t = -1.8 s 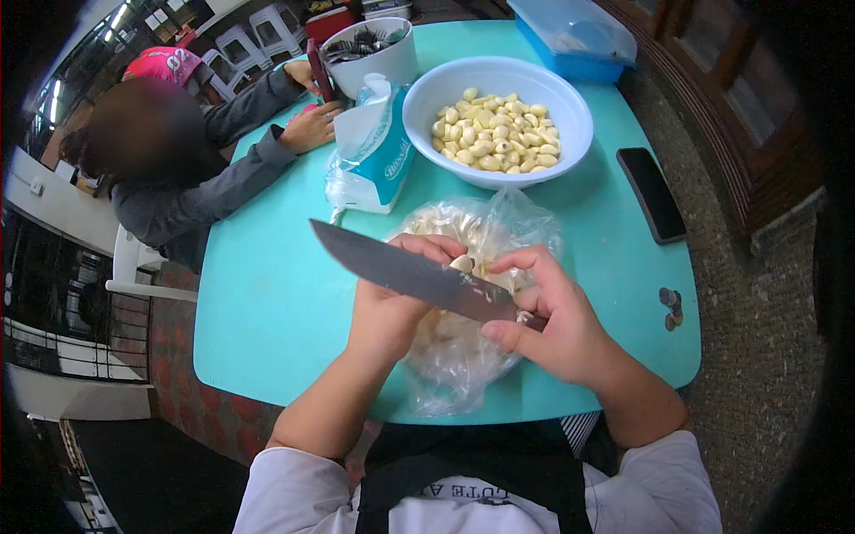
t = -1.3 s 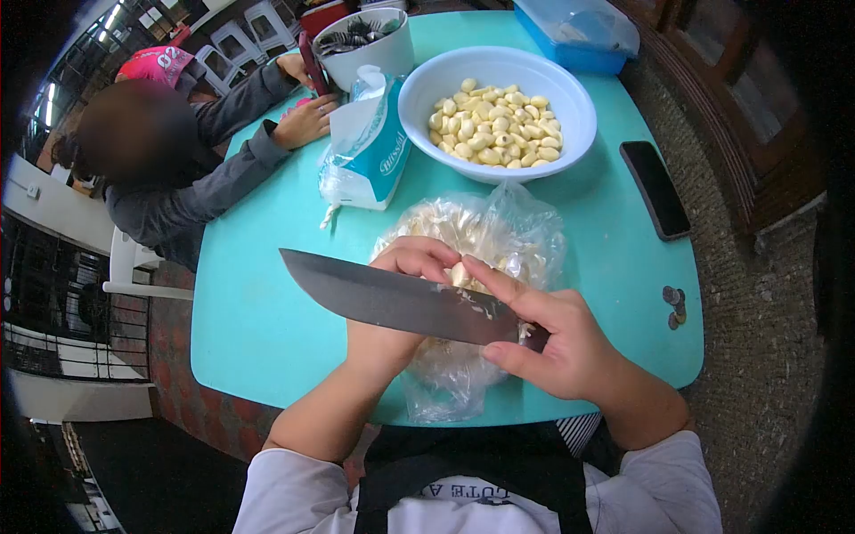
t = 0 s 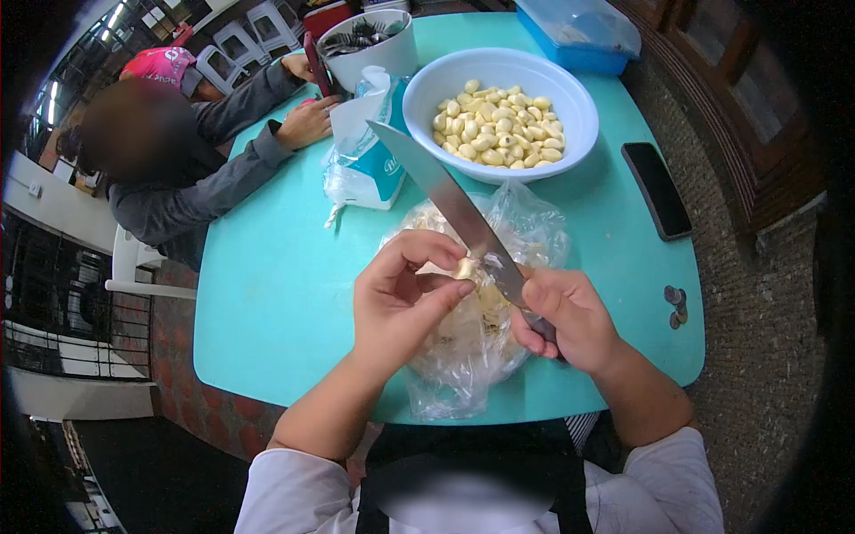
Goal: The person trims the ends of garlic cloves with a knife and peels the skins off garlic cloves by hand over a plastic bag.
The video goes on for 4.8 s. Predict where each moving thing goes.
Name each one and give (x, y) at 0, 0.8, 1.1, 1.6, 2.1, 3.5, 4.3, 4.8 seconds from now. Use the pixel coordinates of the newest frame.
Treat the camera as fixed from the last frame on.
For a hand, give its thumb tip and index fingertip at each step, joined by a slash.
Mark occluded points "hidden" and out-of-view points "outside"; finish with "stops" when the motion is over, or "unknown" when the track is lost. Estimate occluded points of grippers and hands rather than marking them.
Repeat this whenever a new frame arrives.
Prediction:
large steel kitchen knife: (468, 224) (489, 217) (490, 213) (435, 261) (415, 320) (484, 202) (421, 313) (421, 300)
peeled garlic clove: (464, 268) (438, 252) (428, 245) (442, 260) (455, 274) stops
left hand: (466, 288)/(453, 270) (429, 266)/(424, 238) (414, 252)/(414, 229) (404, 254)/(413, 229) (443, 274)/(455, 262) (444, 265)/(460, 245) (442, 279)/(458, 251) (441, 276)/(453, 257)
right hand: (526, 283)/(519, 325) (543, 260)/(514, 305) (542, 268)/(496, 252) (503, 326)/(497, 251) (486, 363)/(488, 262) (536, 280)/(514, 236) (491, 357)/(492, 263) (495, 341)/(484, 265)

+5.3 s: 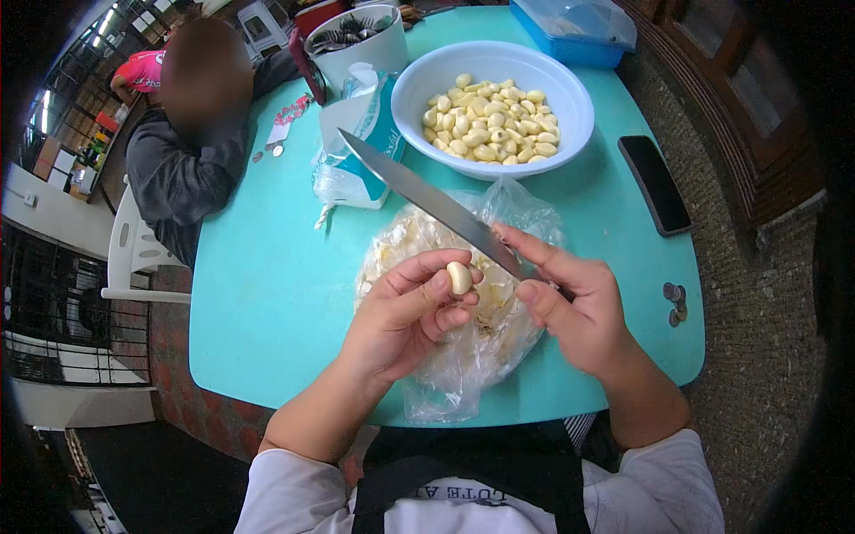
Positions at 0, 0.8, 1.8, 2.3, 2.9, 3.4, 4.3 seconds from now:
large steel kitchen knife: (457, 219) (403, 314) (422, 274) (424, 270) (482, 215) (458, 226) (405, 335)
peeled garlic clove: (458, 278) (453, 281) hidden hidden (449, 267) (445, 265) (447, 297)
left hand: (438, 277)/(459, 254) (424, 278)/(444, 263) (443, 294)/(438, 258) (441, 292)/(434, 260) (436, 282)/(445, 240) (422, 270)/(433, 239) (426, 309)/(428, 261)
right hand: (518, 294)/(506, 237) (475, 359)/(476, 260) (482, 337)/(466, 267) (482, 332)/(464, 271) (530, 276)/(495, 248) (509, 296)/(498, 226) (480, 381)/(465, 282)

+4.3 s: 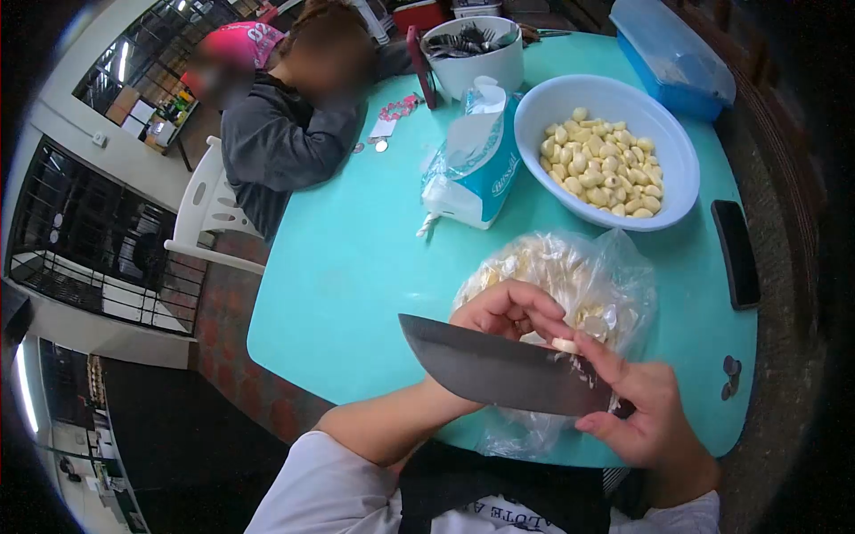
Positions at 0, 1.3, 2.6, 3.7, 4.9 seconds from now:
large steel kitchen knife: (518, 374) (521, 350) (679, 195) (657, 189) (657, 189)
peeled garlic clove: (565, 346) (563, 316) hidden hidden hidden
clear plastic bag of garlic skins: (561, 314) (561, 314) (561, 314) (560, 326) (535, 359)
left hand: (546, 354)/(552, 307) (555, 326)/(549, 311) (594, 207)/(593, 177) (606, 373)/(609, 347) outside
right hand: (571, 427)/(583, 335) (592, 393)/(586, 319) (691, 266)/(718, 203) (630, 278)/(637, 266) (589, 371)/(592, 360)

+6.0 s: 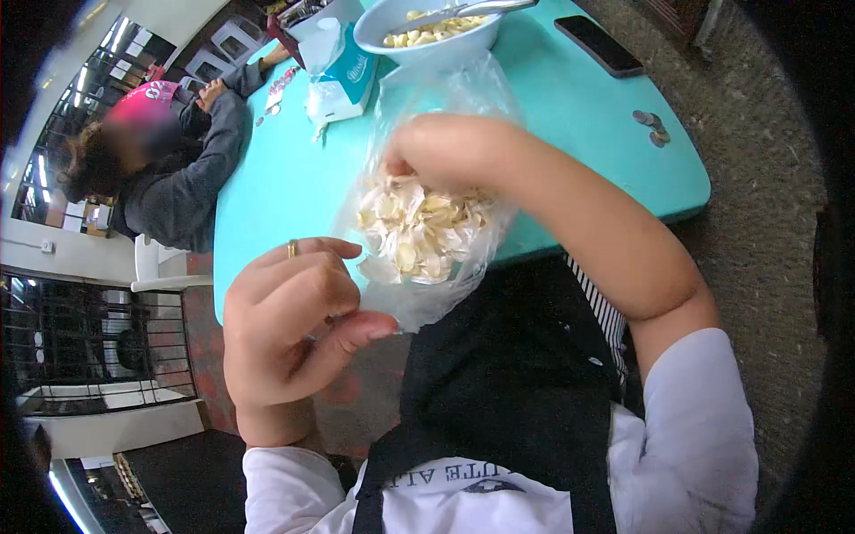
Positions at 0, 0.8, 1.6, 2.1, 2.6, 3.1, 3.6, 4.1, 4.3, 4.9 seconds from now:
clear plastic bag of garlic skins: (427, 220) (433, 198) (427, 199) (425, 186) (419, 130) (420, 120) (418, 127) (419, 111) (427, 112) (434, 116)
left hand: (400, 339)/(336, 316) (394, 407)/(349, 360) (391, 405)/(350, 348) (351, 315)/(329, 288) (186, 93)/(192, 65) outside (271, 92)/(270, 37) (376, 290)/(327, 257) (414, 264)/(356, 224) (643, 313)/(657, 267)
right hand: (429, 173)/(411, 175) (430, 141)/(395, 129) (409, 154)/(391, 154) (421, 131)/(392, 127) (506, 45)/(470, 43) (408, 141)/(381, 155) (404, 95)/(401, 93) (467, 32)/(439, 30) (481, 45)/(463, 38) (596, 2)/outside

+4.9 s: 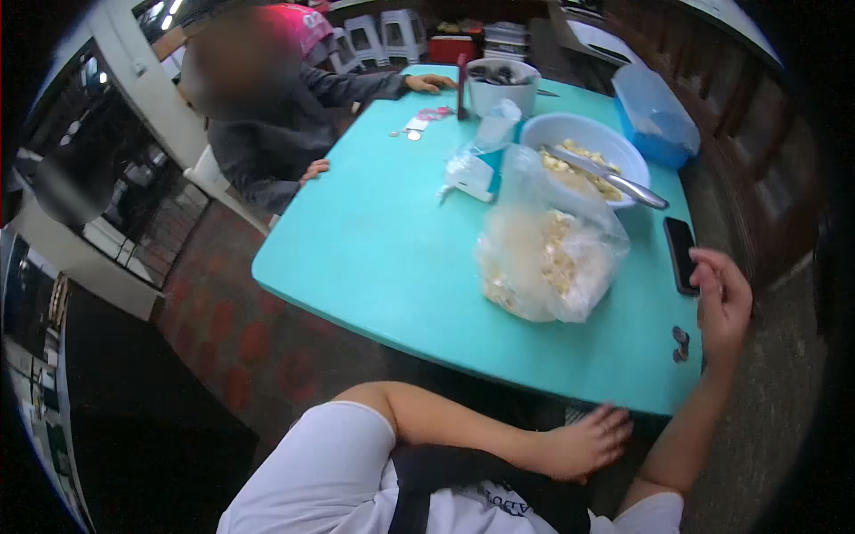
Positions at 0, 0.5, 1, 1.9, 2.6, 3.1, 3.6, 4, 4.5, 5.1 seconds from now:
small unpeeled garlic bulb: hidden (763, 334) (745, 366) (586, 208) (554, 225) (541, 205) (547, 216) (557, 228) (555, 239) (551, 228)
left hand: (595, 471)/(623, 446) (642, 425)/(646, 393) (654, 336)/(658, 288) (567, 239)/(558, 224) (555, 246)/(560, 211) (547, 213)/(542, 195) (552, 239)/(550, 194) (559, 255)/(550, 202) (556, 260)/(538, 236) (552, 241)/(562, 215)
right hand: (703, 269)/(694, 256) (744, 329)/(741, 313) (723, 366)/(722, 344) (578, 223)/(577, 185) (563, 244)/(566, 222) (584, 237)/(580, 221) (571, 236)/(578, 215) (556, 243)/(561, 217) (559, 243)/(557, 220) (569, 227)/(573, 215)

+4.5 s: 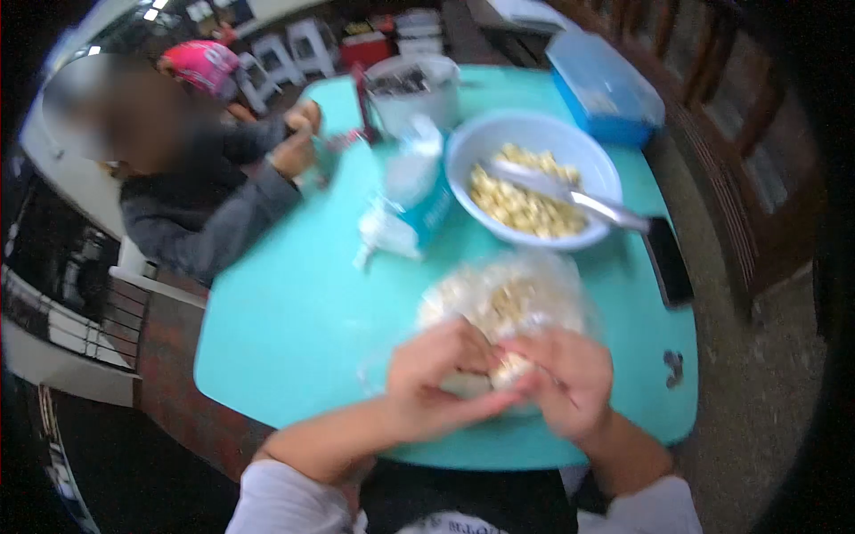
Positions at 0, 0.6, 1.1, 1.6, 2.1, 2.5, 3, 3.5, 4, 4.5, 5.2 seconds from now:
small unpeeled garlic bulb: (510, 370) (503, 348) (500, 354) (497, 356) (502, 359) (500, 379) (474, 335) (482, 338) (501, 366) (502, 367) (482, 332)
left hand: (514, 391)/(484, 376) (507, 366)/(517, 318) (504, 358)/(518, 334) (503, 352)/(516, 341) (511, 362)/(522, 351) (498, 367)/(519, 357) (483, 343)/(499, 296) (483, 349)/(476, 306) (501, 379)/(492, 345) (508, 388)/(505, 356) (475, 338)/(471, 311)
right hand: (516, 378)/(511, 340) (529, 345)/(534, 324) (514, 370)/(532, 349) (510, 389)/(521, 375) (527, 361)/(532, 337) (510, 383)/(514, 358) (539, 366)/(552, 354) (519, 348)/(506, 314) (505, 399)/(515, 338) (525, 369)/(519, 352) (559, 326)/(542, 314)

